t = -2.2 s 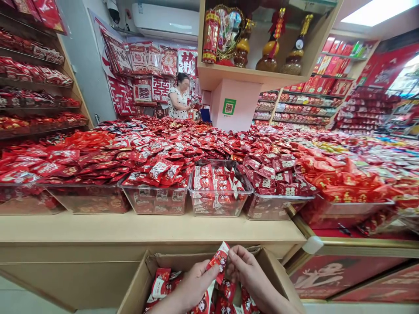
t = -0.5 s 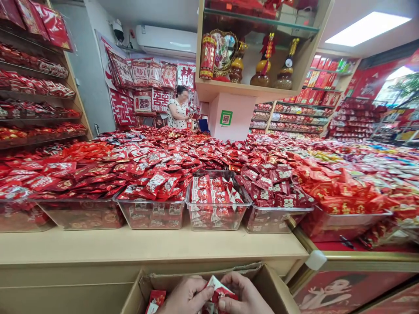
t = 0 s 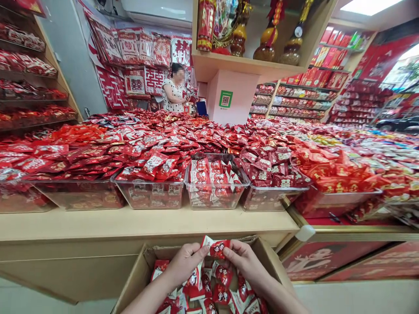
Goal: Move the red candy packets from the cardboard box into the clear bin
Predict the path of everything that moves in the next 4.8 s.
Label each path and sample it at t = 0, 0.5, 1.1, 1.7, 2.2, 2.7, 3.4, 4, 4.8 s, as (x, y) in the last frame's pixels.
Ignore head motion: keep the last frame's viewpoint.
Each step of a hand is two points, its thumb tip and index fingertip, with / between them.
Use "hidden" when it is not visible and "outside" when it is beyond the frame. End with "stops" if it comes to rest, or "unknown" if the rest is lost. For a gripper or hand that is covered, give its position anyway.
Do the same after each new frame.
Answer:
red and white candy packet: (217, 248) (213, 261) (218, 254) (219, 171) (225, 170) hidden hidden hidden hidden
red and white candy packet: (195, 277) (189, 285) (194, 283) (194, 272) (193, 282) (198, 267) (207, 255) (207, 252) (212, 218)
left hand: (209, 246)/(203, 265) (208, 251)/(202, 270) (204, 243)/(209, 256) (203, 246)/(208, 255) (205, 247)/(209, 255) (200, 242)/(207, 246) (203, 237)/(204, 240) (202, 238)/(202, 240) (191, 232)/(200, 233)
right hand: (224, 248)/(223, 256) (219, 255)/(218, 258) (226, 244)/(229, 252) (227, 176)/(222, 178) (229, 171)/(226, 172) (195, 281)/(201, 276) (202, 263)/(208, 255) (208, 251)/(209, 257) (221, 217)/(217, 220)

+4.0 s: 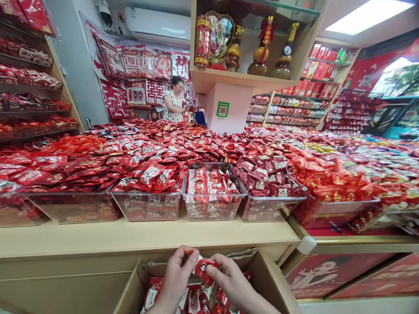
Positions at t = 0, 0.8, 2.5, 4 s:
red and white candy packet: (205, 269) (210, 231) hidden hidden
left hand: (200, 253)/(200, 256) (188, 248)/(197, 248) unknown
right hand: (206, 268)/(207, 274) (218, 231)/(214, 234) (213, 313)/(209, 307) (216, 275)/(212, 265)

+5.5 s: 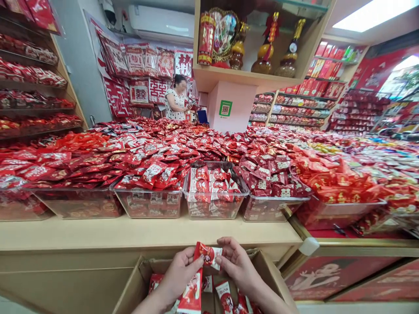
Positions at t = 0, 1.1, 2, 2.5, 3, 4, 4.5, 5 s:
red and white candy packet: (209, 256) (214, 264) (223, 179) (219, 178) stops
red and white candy packet: (191, 292) (195, 303) (190, 290) (189, 278) (200, 267) (207, 248) (212, 239) (204, 250)
left hand: (207, 257)/(211, 249) (211, 266)/(212, 275) (200, 257)/(201, 263) (194, 248)/(198, 247) (199, 249)/(198, 236) (200, 245)/(203, 240) (195, 311)/(210, 282) (198, 310)/(207, 303)
right hand: (217, 255)/(218, 245) (218, 250)/(223, 258) (225, 178)/(222, 179) (206, 201)/(206, 203) (198, 274)/(198, 274) (215, 253)/(215, 258) (219, 244)/(220, 251) (212, 254)/(212, 259)

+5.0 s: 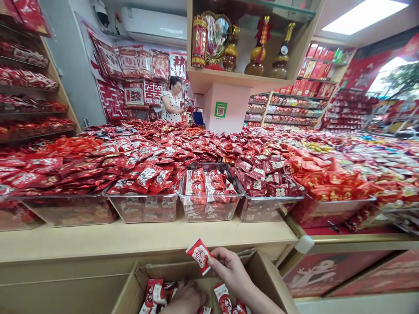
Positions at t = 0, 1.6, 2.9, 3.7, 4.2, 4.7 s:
red and white candy packet: (200, 256) (204, 246) hidden (194, 267) (195, 266) (188, 258)
red and white candy packet: hidden (205, 282) hidden (206, 265) (209, 262) (202, 273)
left hand: outside/(206, 310) (214, 292)/(219, 268) unknown
right hand: (209, 259)/(209, 264) (212, 250)/(214, 257) (197, 284)/(199, 281) (206, 264)/(210, 263) (215, 253)/(215, 261) (200, 283)/(203, 268)

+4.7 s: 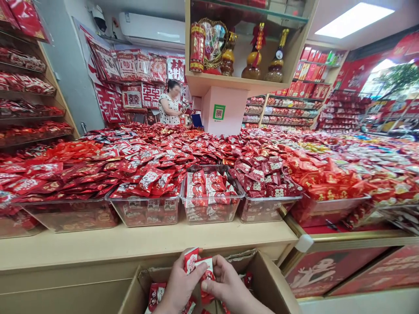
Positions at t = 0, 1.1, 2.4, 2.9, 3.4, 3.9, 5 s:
red and white candy packet: (191, 261) (196, 276) (206, 301) (202, 298) hidden hidden hidden
red and white candy packet: (206, 275) (197, 189) hidden hidden hidden hidden hidden
red and white candy packet: hidden hidden hidden (240, 289) (224, 288) (212, 264) (216, 270)
left hand: (205, 261)/(201, 249) (205, 275)/(208, 275) outside/(210, 307) (199, 309)/(205, 303) (208, 306)/(218, 270) (215, 272)/(209, 245) (219, 283)/(211, 249)
right hand: (204, 285)/(206, 270) (198, 197)/(194, 196) outside/(227, 292) (234, 313)/(232, 311) (229, 303)/(216, 277) (217, 248)/(212, 245) (216, 248)/(219, 254)

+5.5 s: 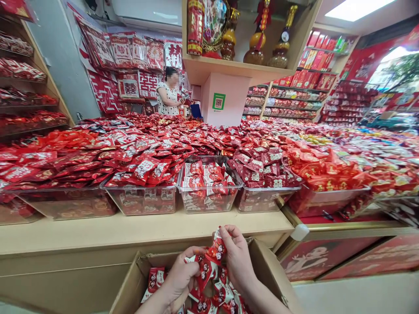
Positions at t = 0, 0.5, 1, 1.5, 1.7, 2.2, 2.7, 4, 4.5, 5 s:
red and white candy packet: (217, 248) (208, 265) (207, 261) (218, 191) (204, 167) (194, 172) (195, 161) (213, 169) (208, 167) hidden
bunch of red and white candy packets: (202, 270) (200, 288) (194, 280) (203, 271) (200, 269) (200, 266) (197, 263) (202, 266) (205, 264) (205, 267)
left hand: (202, 274)/(206, 252) (213, 268)/(216, 270) (207, 255)/(211, 263) (210, 264)/(208, 259) (206, 262)/(204, 257) (200, 260)/(204, 256) (198, 263)/(201, 259) (203, 256)/(206, 256) (206, 264)/(209, 260) (203, 268)/(210, 261)
right hand: (224, 228)/(223, 233) (203, 256)/(204, 255) (207, 275)/(206, 254) (223, 196)/(224, 188) (205, 165)/(207, 159) (196, 170)/(195, 168) (204, 162)/(204, 159) (225, 164)/(219, 162) (210, 158)/(210, 157) (203, 162)/(204, 164)

